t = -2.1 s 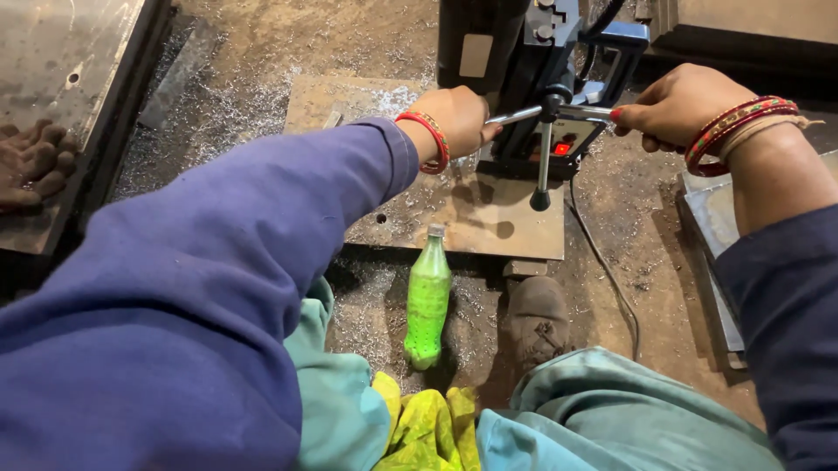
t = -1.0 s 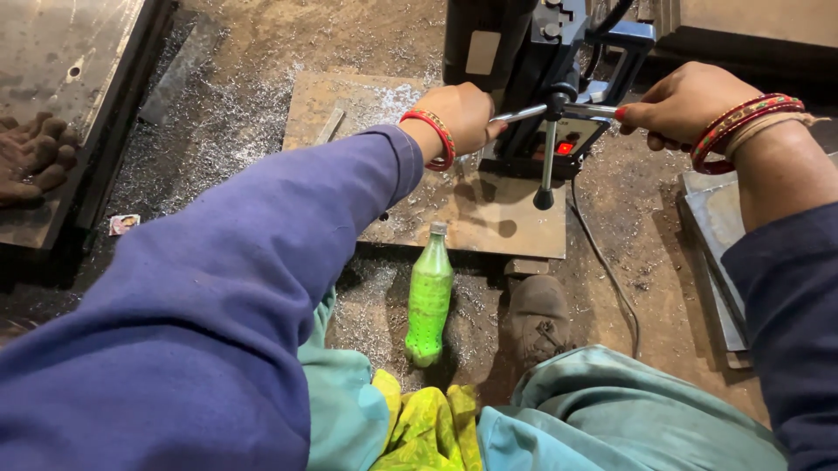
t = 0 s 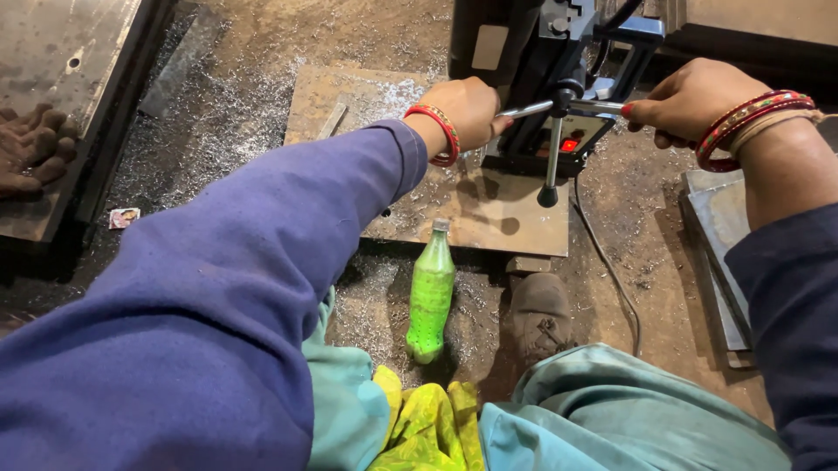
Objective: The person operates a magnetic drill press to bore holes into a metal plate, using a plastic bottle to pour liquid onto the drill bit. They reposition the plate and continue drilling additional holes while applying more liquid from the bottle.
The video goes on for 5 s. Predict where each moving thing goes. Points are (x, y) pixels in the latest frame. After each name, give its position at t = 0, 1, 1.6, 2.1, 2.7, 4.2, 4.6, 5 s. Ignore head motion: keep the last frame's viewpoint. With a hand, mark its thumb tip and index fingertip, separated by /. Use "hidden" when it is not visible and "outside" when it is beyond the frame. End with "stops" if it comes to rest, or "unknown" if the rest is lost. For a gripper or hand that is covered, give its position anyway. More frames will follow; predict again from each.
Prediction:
right hand: (626, 111)/(645, 121) (625, 111)/(647, 121) (627, 111)/(645, 121) (626, 110)/(645, 120) (626, 110)/(648, 118) (436, 353)/(466, 326) (421, 329)/(440, 313) (421, 319)/(433, 308)

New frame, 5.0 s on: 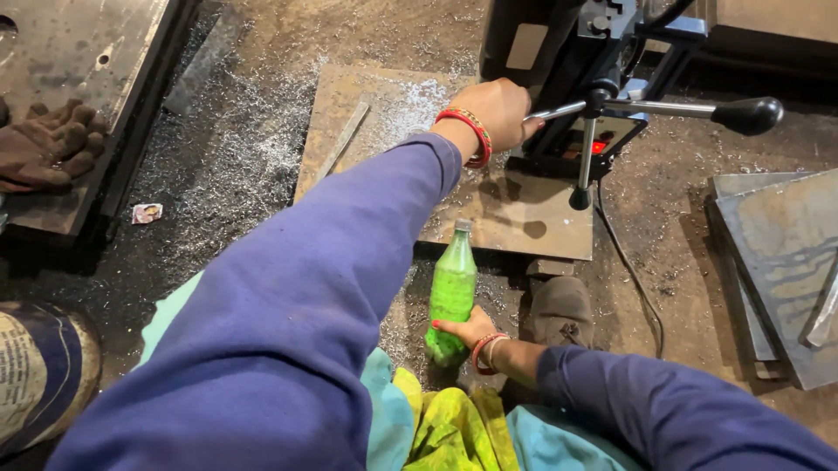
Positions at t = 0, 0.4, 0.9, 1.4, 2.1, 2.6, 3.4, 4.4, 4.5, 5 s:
green plastic bottle: (453, 293) (451, 275) (454, 262) (453, 262) (455, 262) (454, 265) (459, 291) stops
left hand: (539, 124)/(513, 126) (540, 125)/(513, 125) (540, 126)/(513, 126) (539, 125)/(512, 126) (538, 126)/(512, 127) (539, 128)/(511, 132) (541, 130)/(512, 131) (542, 127)/(517, 128) (542, 127)/(517, 128) (542, 131)/(529, 119)
right hand: (436, 321)/(448, 309) (441, 292)/(442, 291) (447, 275)/(447, 278) (447, 277)/(448, 278) (448, 279)/(447, 278) (445, 286)/(449, 282) (445, 325)/(450, 315) (673, 105)/(704, 95) (679, 108)/(719, 88) (667, 117)/(703, 138)

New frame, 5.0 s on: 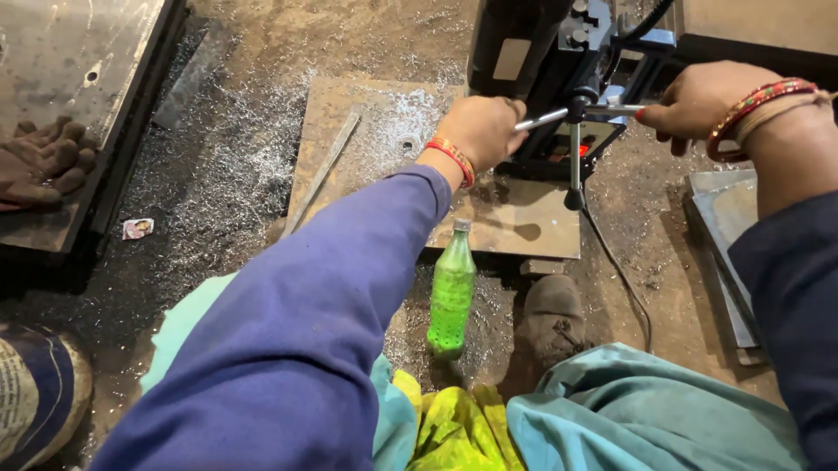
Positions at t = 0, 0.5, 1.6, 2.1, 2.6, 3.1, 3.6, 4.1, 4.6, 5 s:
left hand: (522, 133)/(509, 123) (520, 130)/(512, 120) (518, 116)/(496, 128) (521, 117)/(498, 128) (522, 118)/(498, 129) (522, 121)/(499, 127) (521, 119)/(499, 126) (521, 122)/(500, 127) (520, 117)/(500, 128) (520, 114)/(497, 130)
right hand: (638, 116)/(673, 136) (636, 116)/(680, 124) (639, 111)/(685, 122) (639, 110)/(687, 122) stops

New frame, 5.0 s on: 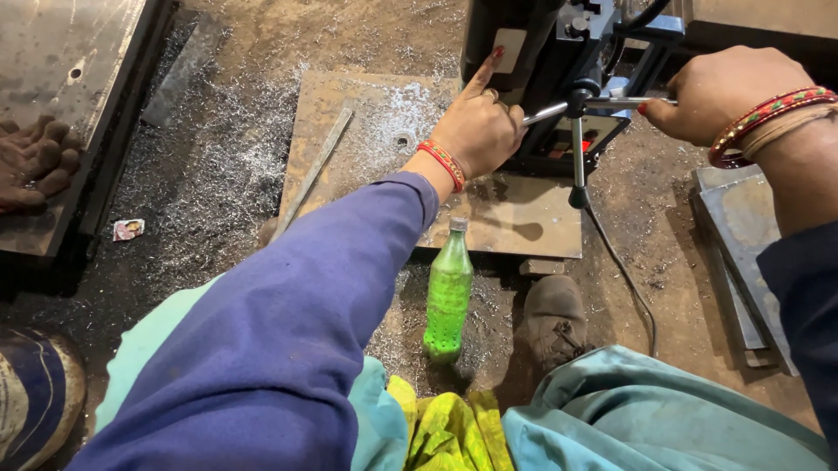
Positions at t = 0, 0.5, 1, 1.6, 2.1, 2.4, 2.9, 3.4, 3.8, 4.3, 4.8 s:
left hand: (519, 113)/(495, 130) (518, 118)/(496, 131) (519, 114)/(497, 132) (514, 110)/(489, 138) (517, 110)/(497, 122) (516, 110)/(497, 122) (516, 112)/(497, 121) (513, 113)/(494, 128) (509, 114)/(495, 127) (509, 110)/(508, 99) (509, 120)/(516, 105)

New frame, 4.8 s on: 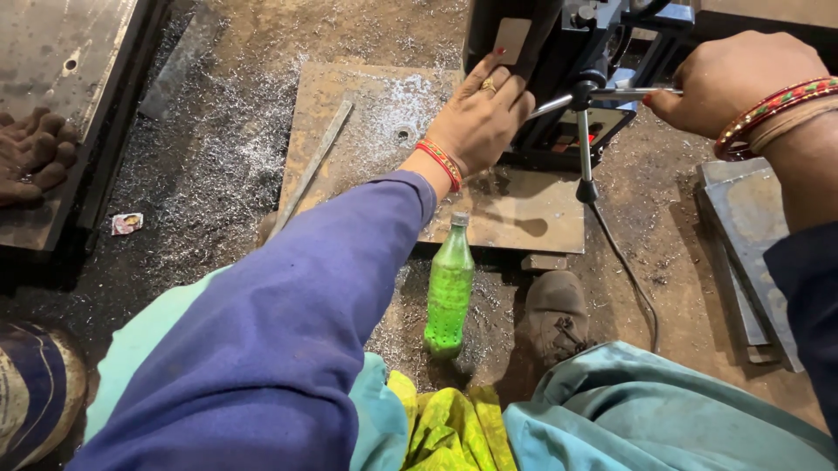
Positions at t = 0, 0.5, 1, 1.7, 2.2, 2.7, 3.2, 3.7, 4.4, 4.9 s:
green plastic bottle: (450, 287) (450, 287) (450, 287) (450, 287) (454, 279) (473, 261) (472, 259) (473, 259) (473, 260) (462, 278)
left hand: (512, 113)/(519, 98) (504, 101)/(515, 92) (497, 108)/(508, 96) (471, 299)/(416, 267) (468, 315)/(430, 291) (492, 275)/(451, 268) (489, 272)/(450, 263) (491, 270)/(453, 264) (489, 275)/(451, 266) (477, 313)/(439, 290)
right hand: (653, 100)/(704, 105) (653, 98)/(704, 103) (653, 99)/(705, 106) (651, 88)/(691, 101) (656, 95)/(698, 97) (654, 97)/(692, 92) stops

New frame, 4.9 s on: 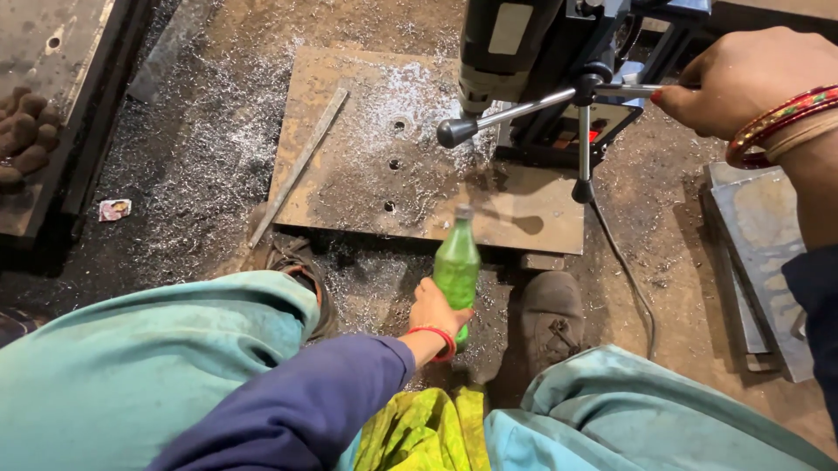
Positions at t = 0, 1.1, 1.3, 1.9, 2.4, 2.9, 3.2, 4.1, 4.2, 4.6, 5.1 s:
left hand: (471, 311)/(433, 286) (468, 151)/(466, 121) (470, 134)/(466, 135) (488, 134)/(471, 134) (497, 137)/(476, 143) stops
right hand: (661, 101)/(703, 91) (658, 100)/(702, 93) (661, 97)/(707, 94) (655, 96)/(711, 92) (651, 97)/(709, 96) (647, 94)/(707, 89) stops

